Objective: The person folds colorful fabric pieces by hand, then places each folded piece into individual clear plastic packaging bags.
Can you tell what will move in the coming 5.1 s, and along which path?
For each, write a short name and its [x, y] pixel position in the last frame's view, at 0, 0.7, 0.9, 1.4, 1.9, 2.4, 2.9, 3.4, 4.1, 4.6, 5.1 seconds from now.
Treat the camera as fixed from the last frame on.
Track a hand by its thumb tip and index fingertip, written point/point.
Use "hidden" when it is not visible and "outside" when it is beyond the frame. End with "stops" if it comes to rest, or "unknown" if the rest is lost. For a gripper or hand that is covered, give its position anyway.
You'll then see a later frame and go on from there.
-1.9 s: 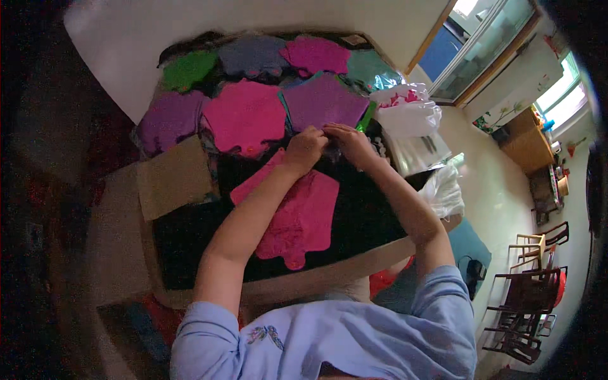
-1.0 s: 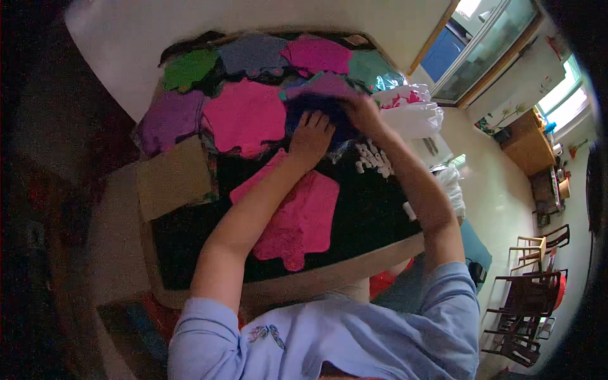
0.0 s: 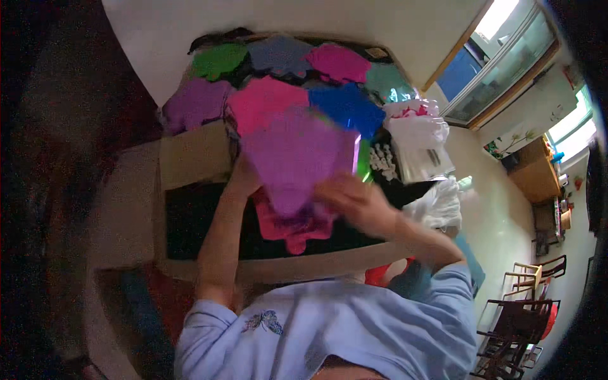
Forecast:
purple-topped stack of foil star balloons: [299, 160] [296, 198] [296, 201] [296, 203] [295, 206] [296, 205] [298, 205] [299, 203] [302, 197] [305, 195] [304, 191]
left hand: [289, 165]/[278, 137] [272, 174]/[268, 162] [271, 174]/[268, 164] [269, 179]/[266, 166] [269, 181]/[266, 168] [268, 180]/[265, 167] [269, 180]/[266, 167] [269, 169]/[266, 166] [280, 174]/[271, 159] [291, 158]/[283, 148] [288, 249]/[293, 235]
right hand: [336, 205]/[320, 191] [322, 170]/[324, 162] [318, 173]/[322, 170] [324, 181]/[330, 171] [323, 179]/[332, 170] [324, 183]/[329, 172] [325, 179]/[331, 164] [328, 177]/[334, 164] [323, 165]/[326, 157] [314, 151]/[314, 144] [329, 241]/[326, 236]

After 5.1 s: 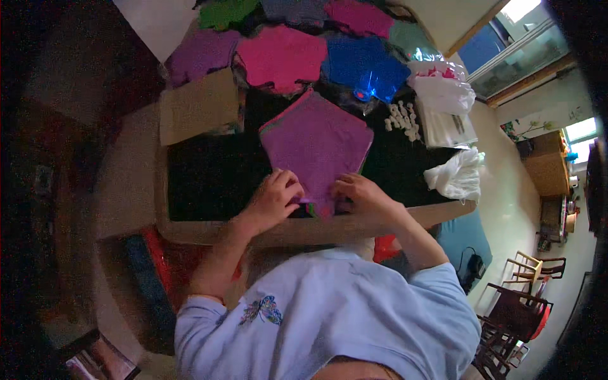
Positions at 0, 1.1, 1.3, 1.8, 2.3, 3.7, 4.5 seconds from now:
left hand: [295, 207]/[300, 192] [299, 193]/[305, 182] [280, 133]/[274, 118] [296, 116]/[290, 105] [302, 113]/[295, 102] [309, 207]/[305, 203] [306, 202]/[303, 199]
right hand: [340, 201]/[337, 195] [364, 164]/[367, 144] [361, 127]/[362, 113] [328, 108]/[328, 96] [347, 196]/[336, 182] [341, 205]/[337, 200] [345, 197]/[345, 195]

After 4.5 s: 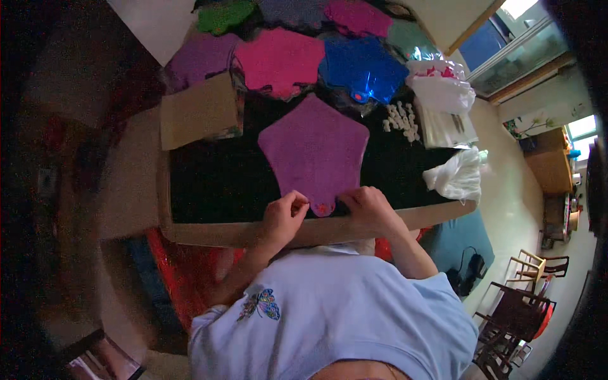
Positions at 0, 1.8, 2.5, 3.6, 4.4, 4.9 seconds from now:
left hand: [307, 205]/[303, 202] [317, 205]/[314, 197] [286, 136]/[276, 127] [288, 150]/[271, 136] [302, 144]/[299, 124] [302, 139]/[301, 120]
right hand: [346, 199]/[346, 197] [346, 196]/[345, 189] [313, 168]/[303, 150] [314, 166]/[304, 147] [320, 164]/[313, 147] [318, 164]/[314, 144]

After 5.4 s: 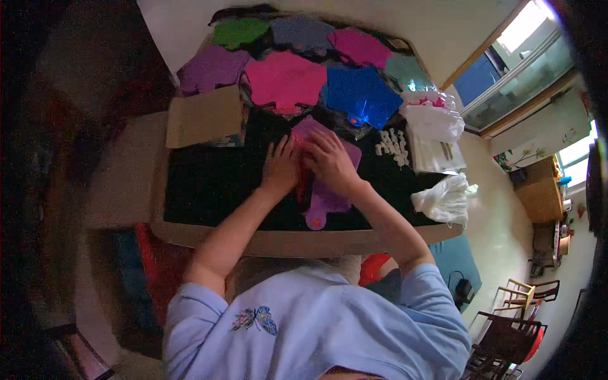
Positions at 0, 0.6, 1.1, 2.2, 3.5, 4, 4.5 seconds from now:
pink foil star balloon: [301, 169] [301, 171] [301, 171] [303, 171] [304, 173] [307, 168] [314, 169]
left hand: [295, 161]/[295, 143] [317, 209]/[302, 169] [299, 171]/[289, 146] [301, 163]/[296, 134] [304, 192]/[305, 160] [303, 185]/[303, 153] [305, 185]/[305, 153]
right hand: [313, 158]/[309, 142] [312, 170]/[309, 152] [310, 171]/[309, 146] [308, 173]/[309, 144] [308, 172]/[306, 147] [344, 151]/[349, 137] [353, 152]/[363, 143]

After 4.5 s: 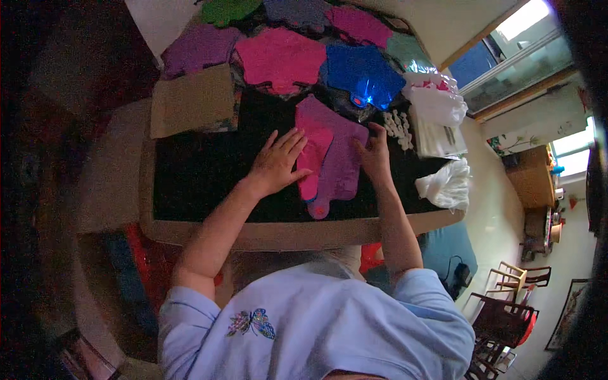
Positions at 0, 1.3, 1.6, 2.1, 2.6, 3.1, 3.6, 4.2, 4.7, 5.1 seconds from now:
purple-topped stack of foil star balloons: [327, 152] [315, 153] [315, 154] [313, 154] [313, 154] [313, 153] [311, 152] [314, 129] [316, 133] [304, 140]
pink foil star balloon: [314, 154] [316, 155] [315, 156] [315, 156] [316, 156] [317, 155] [311, 154] [313, 131] [316, 135] [306, 142]
left hand: [306, 171]/[305, 136] [308, 172]/[311, 148] [313, 161]/[310, 137] [313, 168]/[309, 138] [313, 166]/[309, 136] [313, 164]/[308, 135] [305, 152]/[306, 137] [296, 146]/[295, 134] [306, 151]/[313, 156] [299, 135]/[303, 142]
right hand: [356, 135]/[365, 125] [319, 149]/[318, 129] [319, 154]/[318, 132] [331, 149]/[326, 128] [328, 167]/[331, 135] [332, 199]/[334, 167] [329, 173]/[317, 164] [318, 126]/[319, 123] [328, 127]/[325, 122] [341, 125]/[326, 124]

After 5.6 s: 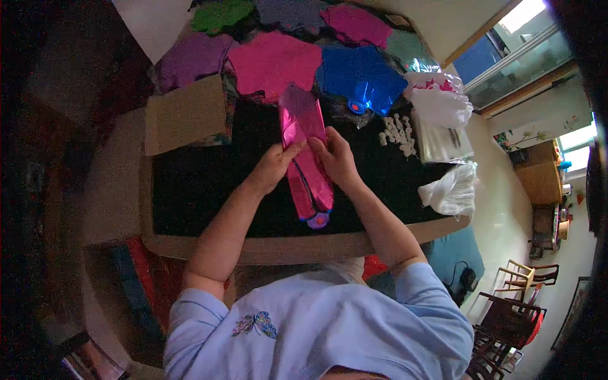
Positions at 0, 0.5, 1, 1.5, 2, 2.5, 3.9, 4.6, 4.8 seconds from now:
purple-topped stack of foil star balloons: [306, 157] [316, 165] [292, 157] [313, 146] [315, 171] [319, 173] [308, 160] [281, 136] [282, 137]
pink foil star balloon: [307, 160] [317, 168] [292, 159] [313, 148] [315, 173] [319, 175] [308, 162] [284, 139] [285, 140]
left hand: [300, 141]/[306, 148] [314, 157]/[318, 156] [284, 133]/[294, 138] [308, 166]/[317, 164] [304, 181]/[314, 185] [308, 188]/[315, 195] [306, 149]/[306, 150] [274, 125]/[276, 125] [277, 129]/[270, 122]
right hand: [312, 140]/[312, 137] [336, 121]/[321, 122] [307, 171]/[290, 156] [318, 146]/[319, 131] [322, 152]/[320, 139] [328, 146]/[326, 134] [328, 142]/[327, 129] [307, 165]/[308, 157] [308, 155]/[311, 157]

